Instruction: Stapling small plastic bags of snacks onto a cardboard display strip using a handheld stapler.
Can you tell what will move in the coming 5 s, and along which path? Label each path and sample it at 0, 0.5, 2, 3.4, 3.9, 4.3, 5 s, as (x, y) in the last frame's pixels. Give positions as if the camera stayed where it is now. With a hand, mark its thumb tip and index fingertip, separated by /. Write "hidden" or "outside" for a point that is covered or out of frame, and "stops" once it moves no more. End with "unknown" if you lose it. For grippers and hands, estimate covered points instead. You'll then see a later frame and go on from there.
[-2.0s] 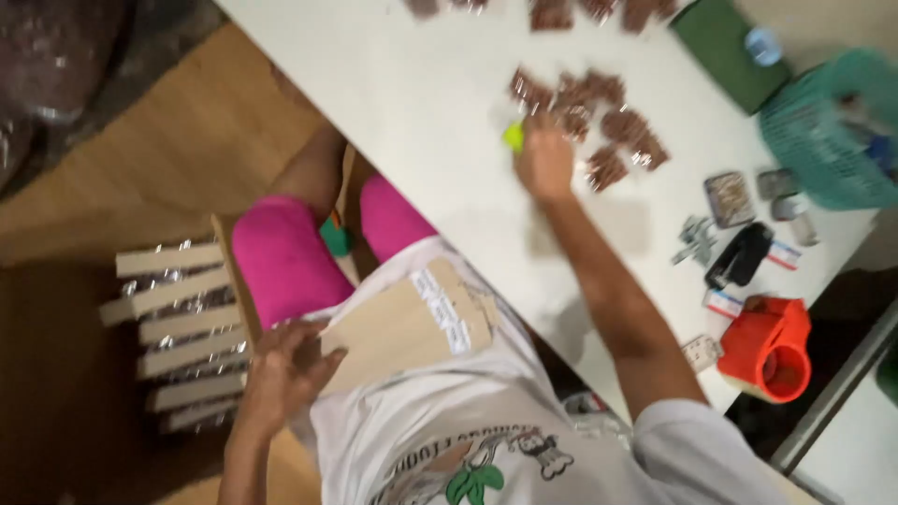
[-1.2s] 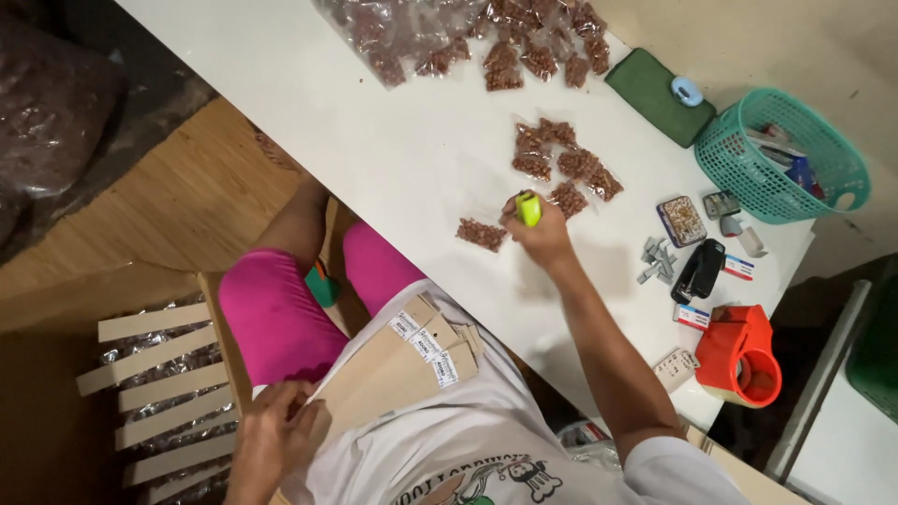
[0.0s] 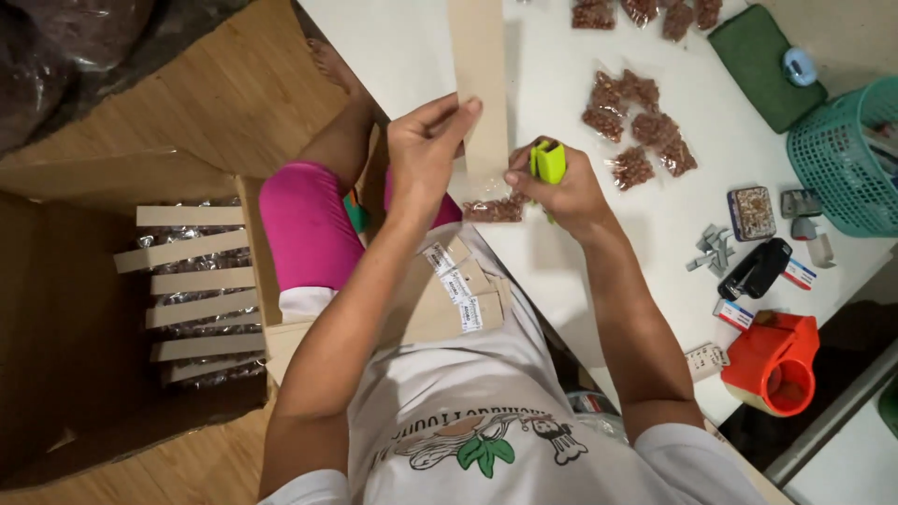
lime green stapler: (547, 164) (570, 157) (666, 185) (602, 135) (623, 171) (550, 170) (561, 130)
cardboard display strip: (480, 70) (504, 83) (478, 88) (592, 96) (489, 90) (494, 91) (544, 98)
small snack bag: (494, 208) (514, 205) (502, 197) hidden (507, 224) (509, 223) (525, 226)
small snack bag: (675, 156) (675, 156) (646, 161) (560, 198) (506, 203) hidden hidden
small snack bag: (631, 168) (631, 168) (631, 168) (631, 168) (585, 185) (511, 185) (536, 195)
left hand: (473, 107)/(467, 96) (500, 175)/(502, 174) (484, 172)/(487, 165) (552, 176)/(557, 182) (482, 165)/(486, 159) (499, 164)/(500, 158) (524, 171)/(528, 166)
right hand: (504, 178)/(512, 167) (520, 169)/(537, 150) (645, 184)/(651, 177) (619, 80)/(594, 101) (588, 190)/(603, 186) (514, 186)/(531, 182) (574, 75)/(575, 125)

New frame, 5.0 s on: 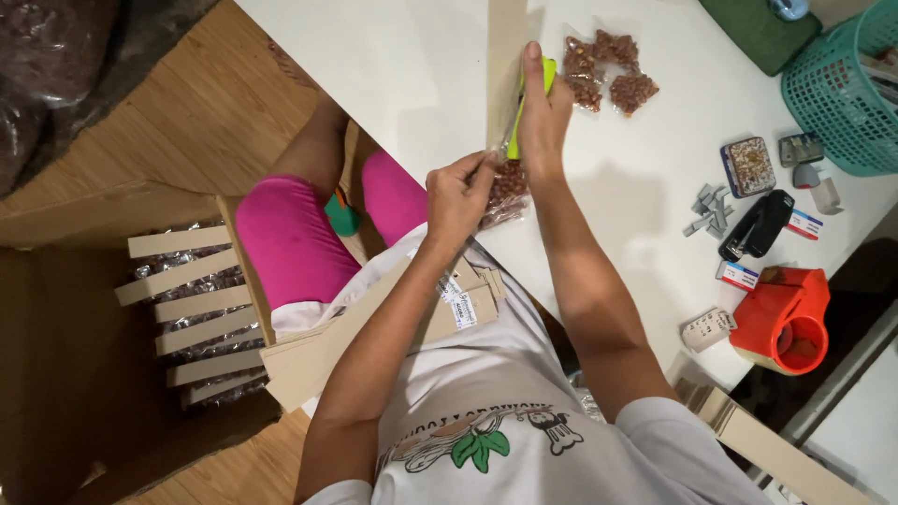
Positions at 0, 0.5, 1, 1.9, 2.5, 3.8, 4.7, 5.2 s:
lime green stapler: (526, 109) (654, 53) (545, 144) (545, 106) (594, 107) (561, 82) (648, 38) (534, 125)
cardboard display strip: (505, 77) (449, 83) (463, 80) (527, 82) (457, 102) (501, 110) (466, 106) (480, 106)
small snack bag: (504, 215) (503, 228) (503, 226) (509, 226) (506, 242) (510, 242) (517, 246) (519, 246)
small snack bag: (633, 91) (624, 91) (497, 173) (517, 174) (487, 181) hidden hidden hidden
small snack bag: (584, 93) (584, 93) (584, 93) (584, 93) (561, 109) (506, 177) (491, 176) hidden
small snack bag: (617, 49) (617, 49) (617, 49) (617, 49) (617, 49) (617, 49) (619, 56) (498, 153)
left hand: (494, 158)/(499, 151) (466, 157)/(475, 162) (458, 156)/(466, 144) (506, 153)/(513, 158) (458, 150)/(464, 148) (490, 147)/(496, 144) (465, 137)/(467, 136) (466, 133)/(472, 131)
right hand: (531, 49)/(541, 102) (628, 48)/(648, 54) (511, 163)/(516, 158) (556, 47)/(546, 63) (564, 135)/(591, 124) (596, 25)/(559, 55) (623, 45)/(650, 58) (500, 155)/(513, 143)

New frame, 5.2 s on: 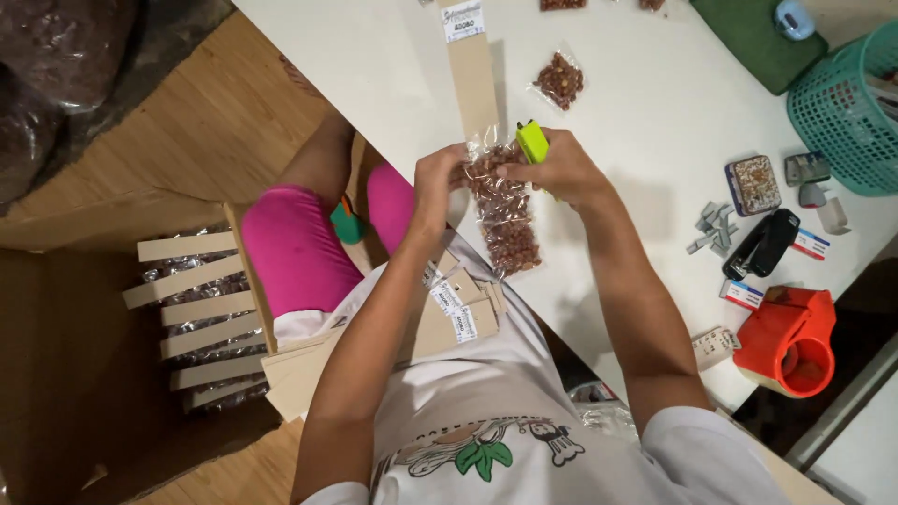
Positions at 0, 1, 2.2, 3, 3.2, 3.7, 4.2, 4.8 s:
lime green stapler: (533, 143) (526, 102) (545, 106) (536, 99) (539, 89) outside (550, 0) (622, 142)
cardboard display strip: (480, 123) (505, 124) (488, 122) (513, 127) (512, 124) (484, 151) (490, 160) (496, 172)
small snack bag: (516, 261) (524, 265) (527, 271) (525, 270) (526, 271) (536, 258) (538, 263) (532, 298)
small snack bag: (560, 80) (560, 80) (500, 165) (514, 176) (515, 169) (490, 130) (490, 138) (501, 183)
small snack bag: hidden hidden hidden hidden hidden hidden (560, 43) (577, 182)
small snack bag: hidden hidden hidden hidden hidden hidden (621, 30) (635, 105)
left hand: (465, 150)/(472, 147) (496, 149)/(500, 167) (464, 154)/(484, 153) (503, 138)/(511, 145) (502, 138)/(507, 155) (466, 136)/(463, 164) (469, 149)/(469, 145) (476, 159)/(478, 158)
right hand: (499, 172)/(512, 159) (531, 42)/(503, 73) (506, 129)/(515, 117) (553, 24)/(552, 79) (545, 25)/(524, 60) outside (567, 26)/outside (592, 161)/(608, 164)

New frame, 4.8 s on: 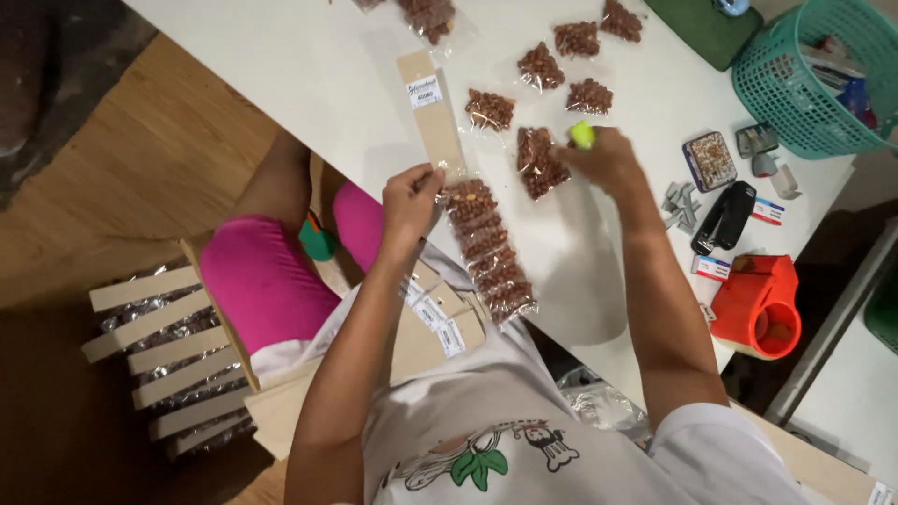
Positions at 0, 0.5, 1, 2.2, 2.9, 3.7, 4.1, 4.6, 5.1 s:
lime green stapler: (581, 136) (555, 164) (512, 130) (496, 127) (507, 159) (500, 115) (503, 118) (576, 126) (510, 152)
cardboard display strip: (460, 182) (455, 186) (468, 175) (483, 190) (473, 206) (489, 205) (492, 218) (480, 221) (486, 224)
small snack bag: (535, 144) (532, 145) (478, 192) (487, 201) hidden hidden hidden hidden hidden
small snack bag: (543, 175) (543, 175) (543, 175) (543, 175) (470, 193) (487, 193) (489, 194) (469, 196) hidden
small snack bag: (589, 97) (589, 97) (589, 97) (589, 97) (589, 97) (589, 97) (589, 97) (533, 154) (471, 186)
left hand: (438, 171)/(440, 170) (435, 174)/(437, 171) (438, 177)/(449, 160) (469, 175)/(479, 171) (438, 168)/(445, 159) (467, 164)/(477, 180) (467, 166)/(473, 180) (441, 162)/(441, 157) (454, 158)/(457, 156)
right hand: (554, 158)/(569, 159) (540, 180)/(551, 153) (475, 155)/(484, 136) (496, 68)/(474, 97) (473, 190)/(488, 171) (510, 48)/(518, 96) (503, 62)/(497, 105) (544, 155)/(556, 146) (476, 176)/(490, 171)

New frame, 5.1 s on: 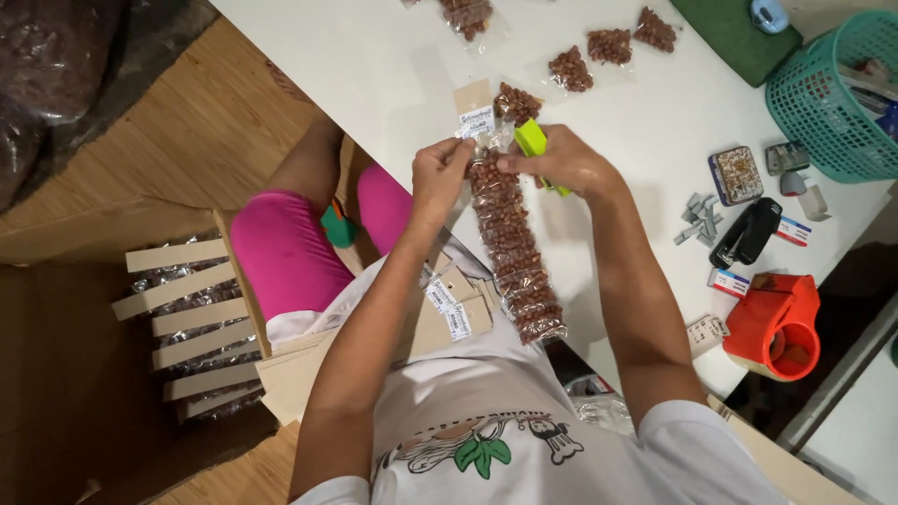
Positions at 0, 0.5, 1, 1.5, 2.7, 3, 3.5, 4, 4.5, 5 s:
lime green stapler: (533, 143) (524, 99) (546, 111) (520, 295) (449, 307) (447, 311) (447, 322) (391, 305) (432, 269) (444, 265)
small snack bag: (492, 171) (507, 169) (475, 172) (450, 143) stops
strip of staples: hidden hidden hidden hidden hidden hidden hidden hidden (679, 239) (640, 232)
left hand: (479, 143)/(482, 144) (497, 146)/(491, 178) (473, 162)/(429, 122) (509, 334)/(516, 328) (499, 355)/(489, 278) (493, 362)/(489, 280) (459, 330)/(437, 307) (395, 314)/(358, 298) (449, 279)/(406, 263) (456, 270)/(415, 254)
right hand: (499, 162)/(513, 161) (535, 34)/(523, 87) (529, 102)/(535, 101) (507, 274)/(495, 303) (467, 304)/(446, 301) (461, 311)/(437, 319) (536, 280)/(527, 270) (708, 216)/(714, 216) (706, 227)/(709, 219) (630, 234)/(644, 216)

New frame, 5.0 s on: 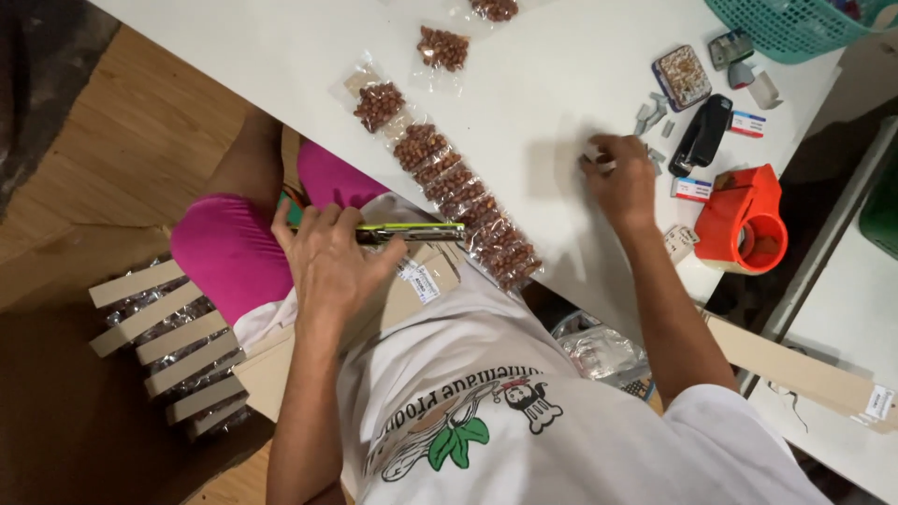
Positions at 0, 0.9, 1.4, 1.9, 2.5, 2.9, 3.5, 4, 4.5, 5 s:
lime green stapler: (393, 233) (408, 199) (421, 199) (429, 191) (404, 59) (452, 18) (525, 86) (478, 87) (475, 54) (454, 72)
cardboard display strip: (445, 178) (445, 178) (445, 178) (445, 178) (445, 178) (448, 182) (464, 182) (460, 184) (469, 186) (470, 188)
small snack bag: (377, 105) (377, 105) (377, 105) (377, 105) (379, 103) (423, 63) (476, 133) (441, 143) (454, 150) (451, 152)
strip of staples: (595, 159) (449, 202) hidden hidden hidden hidden hidden hidden hidden hidden
left hand: (406, 235)/(361, 229) (419, 195)/(371, 187) (434, 191)/(394, 189) (455, 196)/(399, 175) (347, 129)/(336, 126) (385, 105)/(348, 73) (419, 139)/(414, 126) (414, 123)/(424, 122) (431, 123)/(439, 118) (435, 127)/(438, 117)
right hand: (585, 163)/(595, 140) (443, 223)/(437, 189) (400, 174)/(418, 192) (419, 156)/(429, 173) (387, 78)/(404, 53) (421, 48)/(428, 33) (489, 122)/(490, 107) (445, 109)/(456, 100) outside/(458, 28) outside/(460, 43)

